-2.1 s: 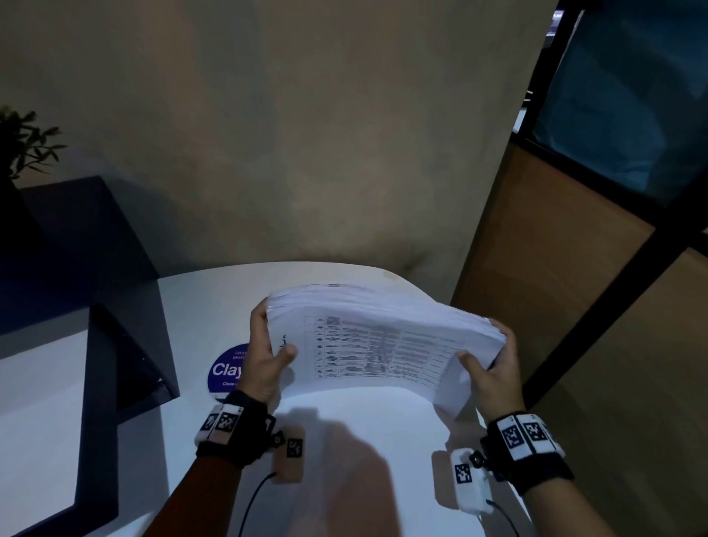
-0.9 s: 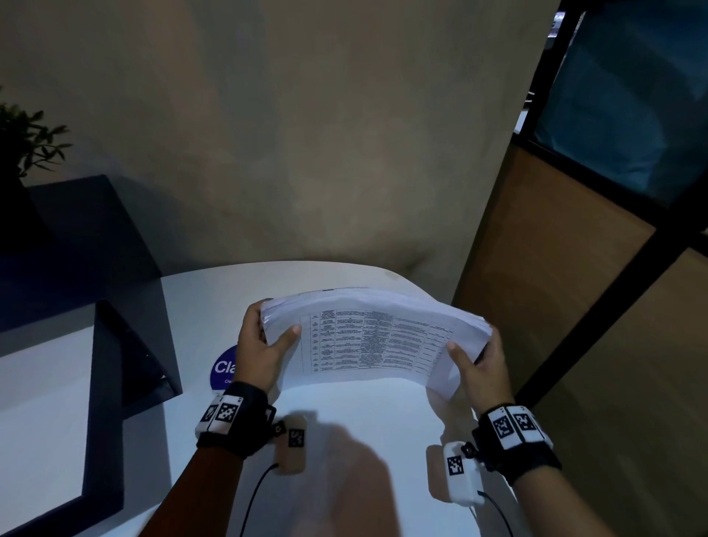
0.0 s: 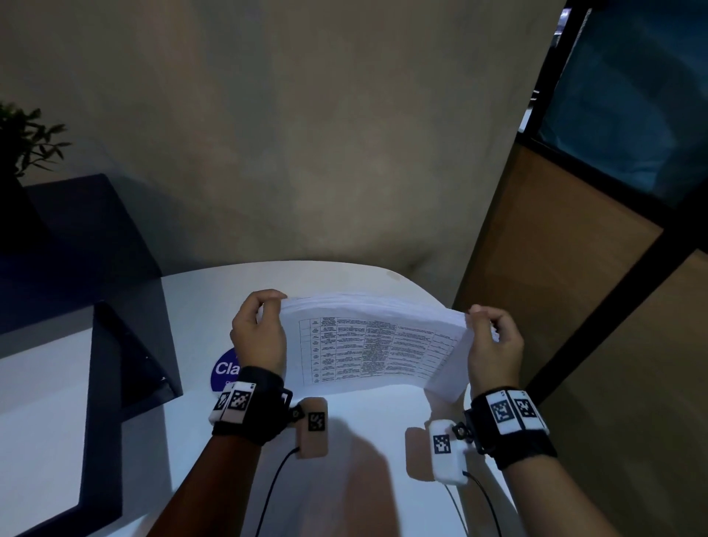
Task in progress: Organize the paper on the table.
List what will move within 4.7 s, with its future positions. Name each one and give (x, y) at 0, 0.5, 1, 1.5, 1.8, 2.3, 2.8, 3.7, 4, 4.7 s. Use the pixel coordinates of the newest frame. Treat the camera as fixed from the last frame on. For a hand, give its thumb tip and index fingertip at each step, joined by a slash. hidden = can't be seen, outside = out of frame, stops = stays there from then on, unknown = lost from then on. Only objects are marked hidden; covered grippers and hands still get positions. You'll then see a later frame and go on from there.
stack of printed white paper: (376, 344) (375, 344) (373, 343) (371, 340) (373, 334) (373, 336) (380, 338) (395, 291) (379, 331) (378, 331)
left hand: (275, 295)/(285, 297) (271, 294)/(280, 295) (275, 303)/(280, 300) (301, 326)/(276, 298) (295, 323)/(281, 301) (296, 336)/(280, 311) (340, 291)/(368, 269) (351, 282)/(338, 259) (345, 326)/(333, 311) (333, 294)/(308, 262)
right hand: (471, 307)/(469, 316) (467, 309)/(471, 315) (471, 311)/(476, 311) (451, 340)/(472, 316) (453, 325)/(465, 314) (438, 339)/(471, 313) (412, 305)/(403, 284) (439, 277)/(443, 257) (415, 329)/(420, 308) (416, 301)/(454, 266)

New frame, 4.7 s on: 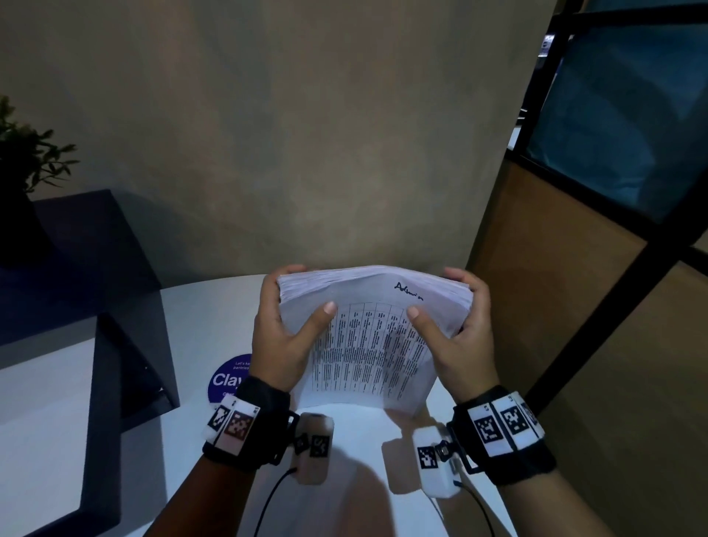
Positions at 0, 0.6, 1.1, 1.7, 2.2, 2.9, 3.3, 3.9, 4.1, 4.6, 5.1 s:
stack of printed white paper: (372, 339) (372, 334) (369, 336) (370, 336) (376, 348) (375, 345) (373, 353) (375, 334) (382, 314) (374, 333) (362, 328)
left hand: (329, 303)/(305, 272) (297, 260)/(316, 266) (293, 261)/(309, 269) (331, 307)/(312, 277) (341, 304)/(324, 276) (338, 314)/(327, 291) (340, 324)/(328, 301) (337, 310)/(326, 297) (344, 306)/(329, 287) (337, 333)/(327, 335) (335, 331)/(330, 340)
right hand: (408, 310)/(444, 277) (449, 264)/(440, 290) (447, 280)/(443, 277) (421, 287)/(431, 279) (433, 276)/(439, 267) (425, 299)/(441, 275) (421, 309)/(436, 287) (426, 297)/(437, 281) (434, 276)/(446, 257) (422, 306)/(433, 288) (357, 292)/(405, 216)

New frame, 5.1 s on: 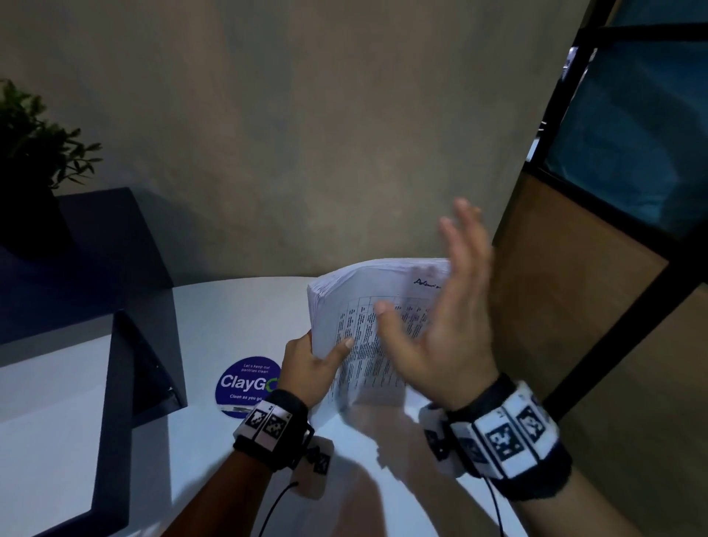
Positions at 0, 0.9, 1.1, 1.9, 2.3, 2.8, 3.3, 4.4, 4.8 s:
left hand: (347, 340)/(341, 348) (349, 336)/(346, 324) (347, 335)/(344, 326) (342, 328)/(340, 320) (345, 337)/(334, 338) (346, 332)/(310, 297) (309, 264)/(320, 287) (337, 282)/(313, 276) (331, 277)/(305, 258)
right hand: (375, 304)/(427, 229) (383, 308)/(402, 237) (402, 303)/(420, 233) (421, 339)/(419, 314) (412, 354)/(413, 331) (414, 342)/(438, 312) (452, 284)/(442, 296) (432, 290)/(445, 281) (426, 297)/(440, 289)

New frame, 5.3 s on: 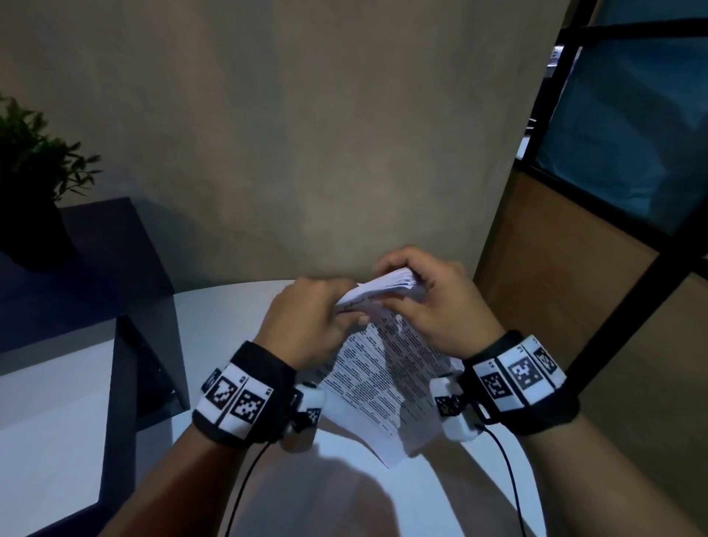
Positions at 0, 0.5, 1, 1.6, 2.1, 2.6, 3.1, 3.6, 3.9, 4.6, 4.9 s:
stack of printed white paper: (378, 365) (380, 347) (375, 337) (370, 356) (369, 359) (369, 359) (371, 355) (379, 353) (374, 350) (385, 329) (375, 339)
left hand: (370, 314)/(364, 292) (289, 316)/(295, 306) (305, 356)/(293, 338) (300, 362)/(284, 340) (275, 315)/(284, 319) (273, 316)/(282, 320) (302, 346)/(281, 326) (319, 321)/(310, 314) (355, 294)/(357, 277) (340, 306)/(332, 284) (344, 336)/(327, 320)
right hand: (375, 298)/(374, 269) (459, 342)/(447, 319) (444, 344)/(446, 332) (430, 367)/(450, 344) (459, 322)/(453, 335) (461, 322)/(457, 329) (435, 348)/(456, 332) (397, 342)/(424, 279) (395, 324)/(401, 309) (422, 317)/(433, 288) (401, 347)/(414, 327)

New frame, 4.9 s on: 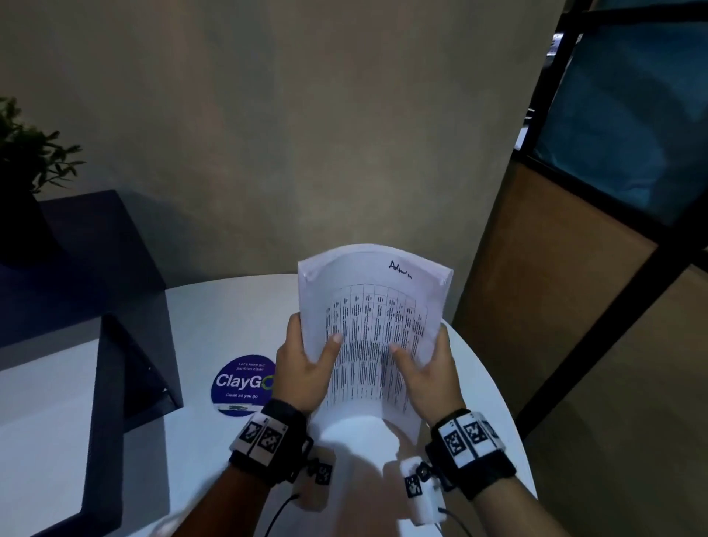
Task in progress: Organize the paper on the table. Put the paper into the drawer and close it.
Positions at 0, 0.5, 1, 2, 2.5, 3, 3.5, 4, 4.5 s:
stack of printed white paper: (371, 335) (366, 333) (367, 339) (363, 335) (367, 336) (360, 333) (360, 334) (377, 317) (345, 326)
left hand: (338, 333)/(321, 317) (332, 345)/(316, 332) (323, 323)/(306, 302) (318, 319)/(304, 298) (316, 317)/(305, 294) (322, 315)/(302, 304) (318, 332)/(297, 319) (310, 383)/(305, 352) (250, 393)/(276, 376)
right hand: (398, 344)/(411, 323) (396, 357)/(404, 337) (400, 338)/(426, 309) (333, 321)/(352, 251) (415, 307)/(437, 261) (398, 316)/(404, 300) (398, 326)/(398, 310) (416, 296)/(418, 272) (411, 384)/(399, 358)

